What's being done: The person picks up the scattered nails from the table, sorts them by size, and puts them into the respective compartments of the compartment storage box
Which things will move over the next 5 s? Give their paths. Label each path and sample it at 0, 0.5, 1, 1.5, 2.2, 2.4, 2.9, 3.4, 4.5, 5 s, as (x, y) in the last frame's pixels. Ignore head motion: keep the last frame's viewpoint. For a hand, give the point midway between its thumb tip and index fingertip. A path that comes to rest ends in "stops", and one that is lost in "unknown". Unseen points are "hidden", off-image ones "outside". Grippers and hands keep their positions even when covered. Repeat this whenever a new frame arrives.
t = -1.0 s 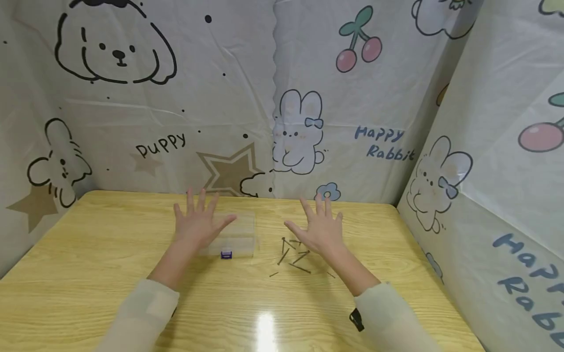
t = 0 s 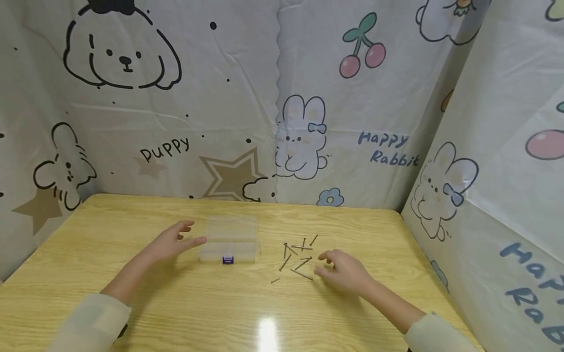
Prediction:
short thin nail: (333, 281) (333, 282) (333, 282) (333, 276) (313, 261) (307, 258) (293, 252) (273, 250) (235, 250) (219, 252)
left hand: (201, 227) (204, 238) (208, 237) (210, 240) (210, 240) stops
right hand: (315, 261) (330, 280) (333, 280) (333, 273) (315, 260) (309, 257) (296, 251) (277, 249) (240, 247) (225, 249)

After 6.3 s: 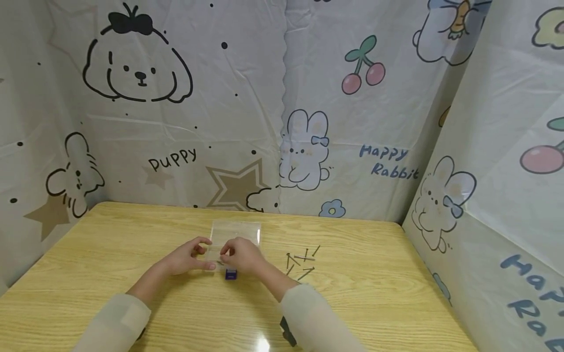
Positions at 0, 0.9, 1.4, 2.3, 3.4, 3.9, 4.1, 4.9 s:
short thin nail: (278, 290) (278, 290) (278, 290) (278, 290) (278, 292) (278, 291) (276, 288) (265, 276)
right hand: (223, 254) (244, 257) (254, 261) (273, 278) (282, 287) (283, 288) (282, 287) (271, 274)

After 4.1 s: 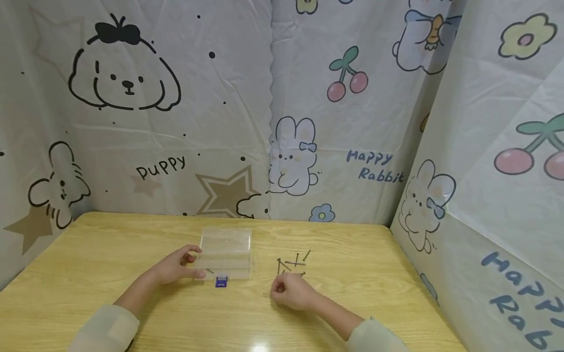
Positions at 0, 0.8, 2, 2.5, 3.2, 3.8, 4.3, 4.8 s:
short thin nail: (267, 293) (256, 281) (236, 268) (226, 264) (215, 265) (213, 266) (214, 270) hidden
right hand: (273, 292) (262, 279) (242, 266) (234, 263) (224, 265) (221, 266) (221, 264) (236, 261)

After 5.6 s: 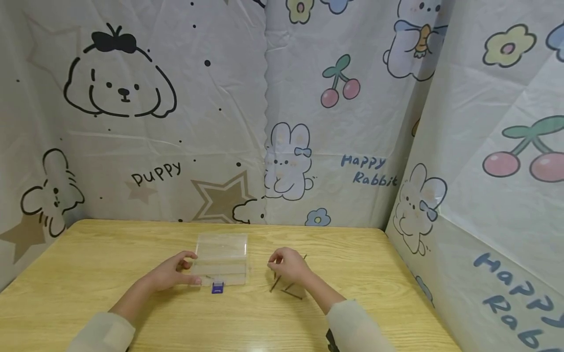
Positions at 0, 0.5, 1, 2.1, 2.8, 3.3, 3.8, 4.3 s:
short thin nail: (294, 279) (294, 279) (294, 279) (292, 276) (279, 270) (266, 270) (255, 268) (245, 267)
right hand: (269, 262) (289, 267) (298, 271) (297, 276) (284, 271) (273, 270) (262, 269) (251, 267)

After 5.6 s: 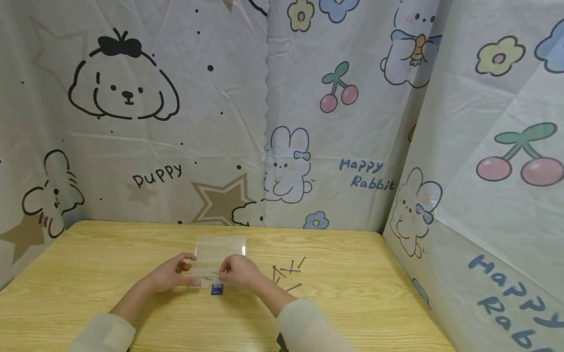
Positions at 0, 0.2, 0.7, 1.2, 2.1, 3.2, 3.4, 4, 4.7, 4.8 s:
right hand: (224, 273) (221, 274) (217, 275) (217, 273) (231, 266) (272, 271) (279, 273) (296, 283) (303, 285) (304, 285)

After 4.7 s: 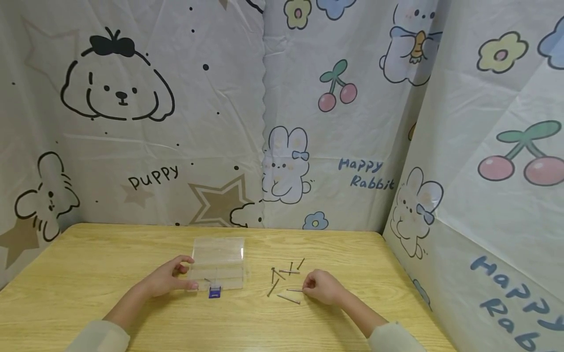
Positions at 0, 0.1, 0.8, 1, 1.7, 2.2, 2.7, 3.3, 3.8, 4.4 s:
long steel nail: (295, 290) (296, 289) (288, 281) (283, 279) (266, 274) (258, 273) (250, 275) (237, 277) (227, 280) (227, 280)
right hand: (302, 287) (303, 287) (295, 278) (290, 278) (274, 272) (267, 272) (260, 274) (248, 274) (238, 276) (239, 277)

